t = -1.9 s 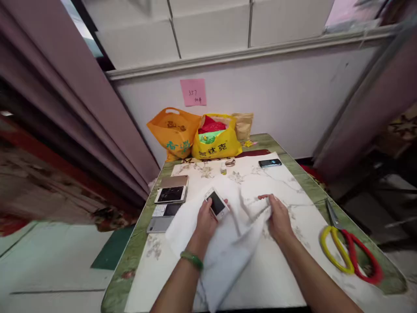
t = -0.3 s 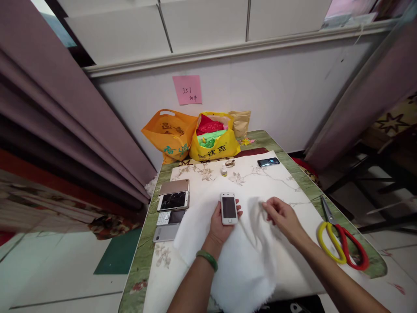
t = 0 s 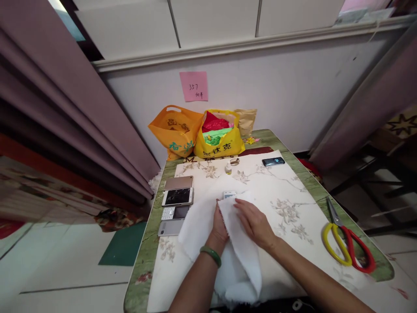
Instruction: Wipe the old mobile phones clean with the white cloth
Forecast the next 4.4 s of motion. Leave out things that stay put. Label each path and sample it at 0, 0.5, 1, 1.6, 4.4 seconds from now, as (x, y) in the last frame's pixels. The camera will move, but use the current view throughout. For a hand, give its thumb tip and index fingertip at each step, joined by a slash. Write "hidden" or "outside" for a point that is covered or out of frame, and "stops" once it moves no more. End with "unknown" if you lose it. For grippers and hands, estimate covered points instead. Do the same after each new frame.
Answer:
white cloth: (228, 248) (219, 238) (223, 238) (228, 231) (226, 235)
right hand: (239, 216)/(233, 205) (232, 222)/(233, 199) (231, 232)/(225, 209) (278, 229)/(262, 207) (218, 214)/(214, 196)

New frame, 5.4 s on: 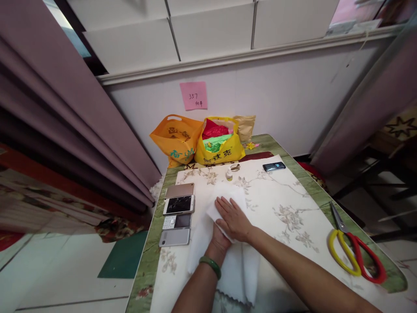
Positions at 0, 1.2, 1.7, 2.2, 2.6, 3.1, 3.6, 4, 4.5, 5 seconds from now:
small white smartphone: hidden hidden (229, 221) (238, 213) (238, 212) (235, 217) (231, 223) (228, 228) (229, 224) (230, 223)
white cloth: (228, 248) (229, 251) (230, 245) (240, 247) (241, 248) (237, 251) stops
left hand: (222, 211)/(226, 202) (216, 212)/(225, 207) (221, 204)/(236, 200) (239, 210)/(232, 198) (244, 218)/(233, 200) (231, 228)/(220, 211) (237, 228)/(219, 212) stops
right hand: (218, 221)/(215, 203) (223, 236)/(217, 215) (224, 203)/(223, 189) (266, 195)/(254, 195) (276, 197)/(265, 195) (232, 238)/(223, 221) (233, 215)/(229, 200) (235, 233)/(227, 217) (234, 228)/(229, 211) (230, 217)/(229, 201)

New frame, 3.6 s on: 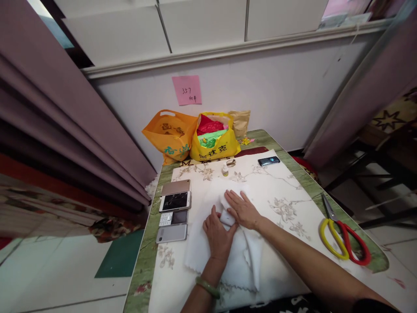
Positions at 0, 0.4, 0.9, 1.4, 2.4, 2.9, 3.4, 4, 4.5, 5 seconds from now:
small white smartphone: (227, 217) (224, 222) (225, 218) (226, 217) (230, 211) (230, 210) (231, 209) (231, 210) (230, 212) (228, 214)
white cloth: (231, 243) (231, 245) (232, 243) (231, 242) (233, 244) (232, 241) (238, 234) (241, 238) (236, 250) (237, 250)
left hand: (233, 222)/(215, 207) (229, 223)/(215, 207) (230, 223)/(215, 207) (231, 222)/(216, 208) (231, 223)/(217, 208) (233, 222)/(217, 208) (232, 223)/(219, 208) (287, 293)/(293, 284) (219, 228)/(213, 210) (230, 227)/(221, 207)
right hand: (228, 209)/(224, 195) (231, 227)/(223, 211) (230, 222)/(225, 206) (226, 212)/(224, 196) (235, 227)/(233, 207) (235, 211)/(232, 196) (291, 206)/(289, 205) (274, 191)/(274, 196) (230, 217)/(223, 214) (234, 205)/(230, 200)

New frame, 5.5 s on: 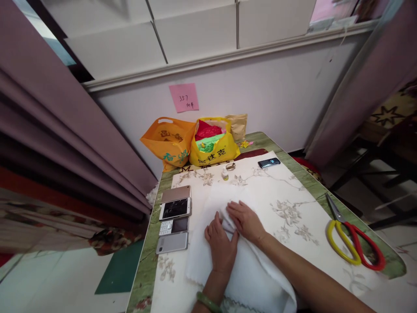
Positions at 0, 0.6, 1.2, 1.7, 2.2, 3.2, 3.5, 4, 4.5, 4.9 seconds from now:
small white smartphone: (228, 225) (228, 229) (233, 223) (231, 210) hidden hidden hidden hidden (242, 224) (244, 223)
white cloth: (240, 256) (241, 262) (242, 262) (243, 245) (239, 255) (242, 259) (244, 255) (240, 252) stops
left hand: (232, 230)/(218, 213) (232, 233)/(216, 214) (237, 228)/(227, 212) (225, 208)/(231, 200) (226, 210)/(233, 205) unknown
right hand: (233, 216)/(225, 210) (231, 223)/(222, 214) (239, 210)/(232, 206) (265, 199)/(247, 190) (239, 216)/(231, 202) (233, 244)/(221, 217) (250, 218)/(247, 194) (234, 222)/(224, 212) (249, 203)/(248, 187) (254, 201)/(252, 186)

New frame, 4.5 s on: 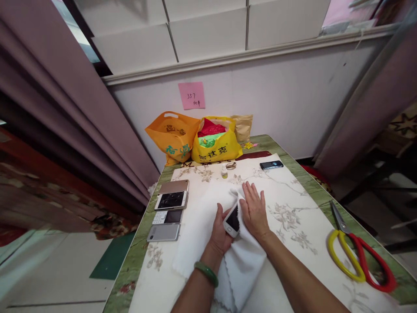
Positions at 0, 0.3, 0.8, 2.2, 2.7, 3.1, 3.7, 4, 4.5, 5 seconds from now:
small white smartphone: (233, 220) (235, 219) hidden (241, 214) (240, 225) (234, 219) (232, 216) (231, 215) (217, 206) (239, 209)
left hand: (223, 204)/(241, 206) (224, 204)/(242, 206) (213, 205)/(230, 201) (241, 213)/(240, 205) (244, 211)/(241, 218) (232, 206)/(231, 216) (229, 205)/(228, 215) (225, 204)/(227, 213) (211, 203)/(216, 203) (244, 217)/(237, 216)
right hand: (243, 201)/(243, 184) (248, 199)/(249, 185) (221, 224)/(214, 206) unknown

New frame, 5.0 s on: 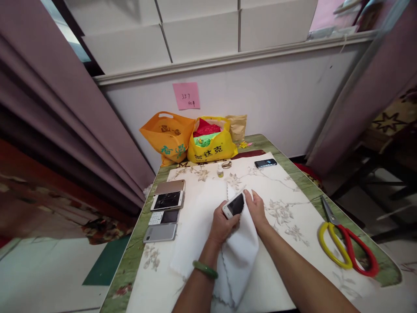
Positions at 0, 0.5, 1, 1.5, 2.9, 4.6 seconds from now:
small white smartphone: (235, 206) (228, 207) (228, 205) (230, 214) (227, 208) (218, 199)
left hand: (240, 214)/(233, 213) (223, 203)/(225, 208) (224, 202)/(227, 206) (229, 203)/(233, 210) (222, 200)/(226, 207) (213, 201)/(219, 206)
right hand: (245, 192)/(246, 199) (238, 197)/(239, 205) (239, 197)/(239, 205) (235, 199)/(236, 207) (239, 196)/(240, 202) (226, 210)/(232, 217)

